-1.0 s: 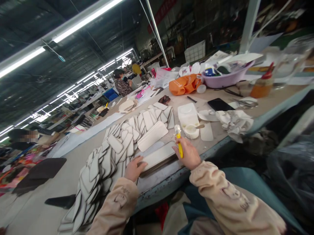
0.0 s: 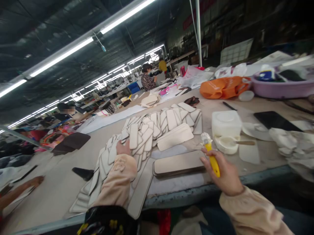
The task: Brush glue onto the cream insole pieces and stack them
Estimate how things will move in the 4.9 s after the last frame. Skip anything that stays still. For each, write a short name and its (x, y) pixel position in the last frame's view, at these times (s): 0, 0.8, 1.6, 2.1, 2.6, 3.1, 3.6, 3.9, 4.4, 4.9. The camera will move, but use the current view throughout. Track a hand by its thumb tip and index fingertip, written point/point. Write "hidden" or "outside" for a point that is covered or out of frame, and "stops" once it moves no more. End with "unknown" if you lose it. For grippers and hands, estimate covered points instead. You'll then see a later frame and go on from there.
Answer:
yellow glue brush: (210, 155) (168, 162) (205, 157) (170, 166) (213, 157) (203, 162) (214, 154) (217, 153) (169, 168) (215, 149)
dark-edged insole piece: (152, 147) (134, 136) stops
right hand: (203, 160)/(206, 155) (168, 158)/(167, 162) (201, 154)/(200, 155) (169, 161)/(169, 166) (210, 152)/(208, 157) (202, 157)/(200, 160) (211, 149)/(209, 153) (212, 149)/(210, 153) (168, 164)/(168, 168) (216, 145)/(212, 147)

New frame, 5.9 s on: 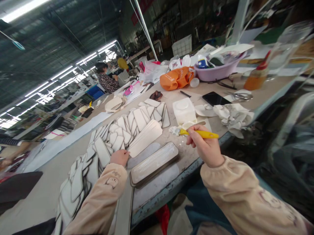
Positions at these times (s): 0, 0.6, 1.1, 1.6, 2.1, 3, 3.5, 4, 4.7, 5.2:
yellow glue brush: (193, 133) (188, 136) (186, 137) (176, 136) (172, 143) (173, 143) (173, 143) stops
plain cream insole strip: (146, 138) (144, 142) (144, 143) (141, 149) (148, 163) stops
left hand: (129, 152)/(128, 155) (126, 153)/(125, 154) (125, 154)/(126, 153) (111, 167)/(111, 165) (130, 171)/(128, 172) (129, 182)/(131, 177) (135, 186)/(137, 180) stops
right hand: (190, 130)/(189, 133) (185, 135)/(184, 137) (181, 136)/(181, 137) (170, 149)/(174, 141) (166, 149)/(170, 145) (168, 148)/(170, 144) (169, 148)/(171, 144) (171, 147)/(172, 144) stops

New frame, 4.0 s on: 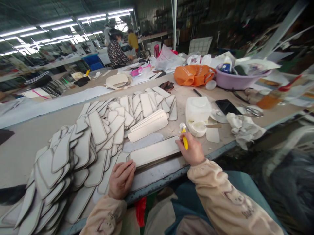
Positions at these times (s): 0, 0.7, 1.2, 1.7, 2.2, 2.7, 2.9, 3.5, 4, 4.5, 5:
yellow glue brush: (184, 136) (183, 137) (185, 135) (172, 147) (188, 141) (185, 140) (186, 140) (187, 140) (203, 131) (198, 134) (192, 138)
dark-edged insole piece: (155, 153) (155, 153) (155, 153) (155, 153) (155, 153) (155, 153) (155, 153) (155, 153) (162, 161) (172, 176) (170, 177)
plain cream insole strip: (155, 152) (154, 152) (155, 151) (157, 153) (157, 153) (157, 153) (157, 153) (157, 153) (163, 162) (173, 177) (170, 178)
left hand: (132, 170)/(136, 164) (132, 169)/(136, 164) (132, 169)/(136, 164) (132, 169)/(137, 164) (132, 170)/(135, 165) (166, 165)/(155, 147) (153, 169)/(143, 151) (144, 170)/(139, 153) (154, 162)/(149, 169) (173, 200)/(175, 197) (173, 202)/(175, 202)
right hand: (179, 141)/(180, 138) (180, 142)/(180, 138) (181, 142)/(180, 137) (164, 157)/(166, 152) (178, 146)/(184, 140) (177, 146)/(182, 139) (177, 146)/(182, 139) (179, 146)/(183, 141) (192, 136)/(202, 133) (188, 139)/(196, 137) (182, 144)/(190, 140)

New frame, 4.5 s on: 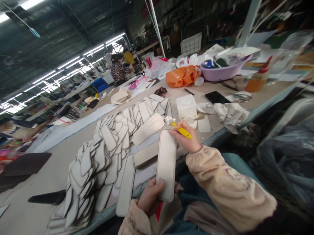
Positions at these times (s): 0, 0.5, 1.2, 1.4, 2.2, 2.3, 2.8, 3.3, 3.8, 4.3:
yellow glue brush: (178, 127) (175, 132) (175, 132) (173, 133) (168, 135) (167, 136) (165, 138) (174, 129) (169, 135) (154, 146)
dark-edged insole piece: (166, 164) (166, 167) (169, 168) (169, 170) (171, 172) (171, 170) (164, 172) (107, 138) stops
plain cream insole strip: (166, 164) (166, 167) (169, 168) (169, 170) (171, 172) (171, 170) (164, 172) (107, 138) stops
left hand: (166, 180)/(171, 180) (167, 183)/(171, 185) (171, 186)/(174, 185) (170, 188)/(175, 186) (162, 170)/(169, 168) (162, 165)/(168, 169) (151, 168)/(157, 171) (99, 130)/(98, 131) (145, 164)/(135, 150) (138, 169)/(138, 165)
right hand: (171, 132)/(178, 130) (168, 137)/(174, 133) (166, 138)/(173, 134) (166, 138)/(172, 133) (161, 140)/(168, 137) (159, 142)/(167, 138) (159, 144)/(164, 139) (171, 130)/(173, 130) (172, 130)/(168, 134) (155, 141)/(154, 145)

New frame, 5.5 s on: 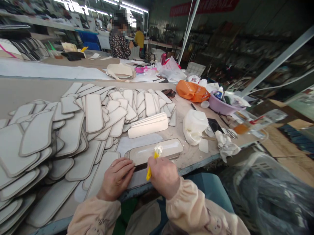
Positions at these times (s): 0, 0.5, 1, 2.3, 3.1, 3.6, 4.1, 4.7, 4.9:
yellow glue brush: (154, 162) (159, 148) (193, 143) (158, 157) (168, 156) (160, 156) (191, 146) (177, 154) (201, 141)
left hand: (132, 169)/(135, 166) (132, 170)/(135, 166) (132, 170)/(135, 166) (132, 170)/(135, 166) (132, 169)/(135, 166) (132, 169)/(135, 166) (132, 169)/(135, 166) (131, 170)/(136, 165) (123, 157)/(124, 153)
right hand: (153, 164)/(152, 167) (164, 142)/(159, 146) (188, 141)/(186, 142) (157, 154)/(153, 157) (168, 152)/(165, 156) (162, 152)/(157, 155) (189, 142)/(185, 146) (178, 154)/(174, 153) (200, 141)/(196, 138)

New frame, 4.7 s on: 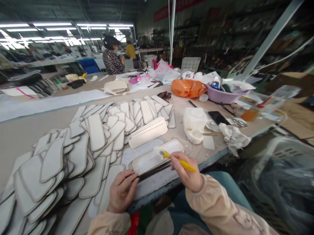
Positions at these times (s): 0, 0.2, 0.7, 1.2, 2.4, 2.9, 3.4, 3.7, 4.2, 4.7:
yellow glue brush: (175, 159) (199, 141) (205, 138) (208, 140) (195, 141) (185, 142) (186, 142) (185, 143) (186, 141) (174, 150)
plain cream insole strip: hidden (152, 134) (154, 133) (155, 133) (163, 153) (160, 155) stops
left hand: (135, 180)/(138, 176) (125, 170)/(126, 165) (134, 143)/(130, 146) (131, 141)/(128, 139) (140, 164)/(136, 163) (137, 164)/(133, 161) (139, 163)/(134, 162) (140, 163)/(134, 162) stops
right hand: (175, 160)/(171, 159) (197, 141)/(194, 139) (204, 141)/(199, 137) (206, 142)/(202, 139) (187, 143)/(192, 141) (182, 145)/(182, 142) (182, 145)/(182, 144) (182, 145)/(181, 144) (183, 145)/(180, 144) (169, 158)/(170, 154)

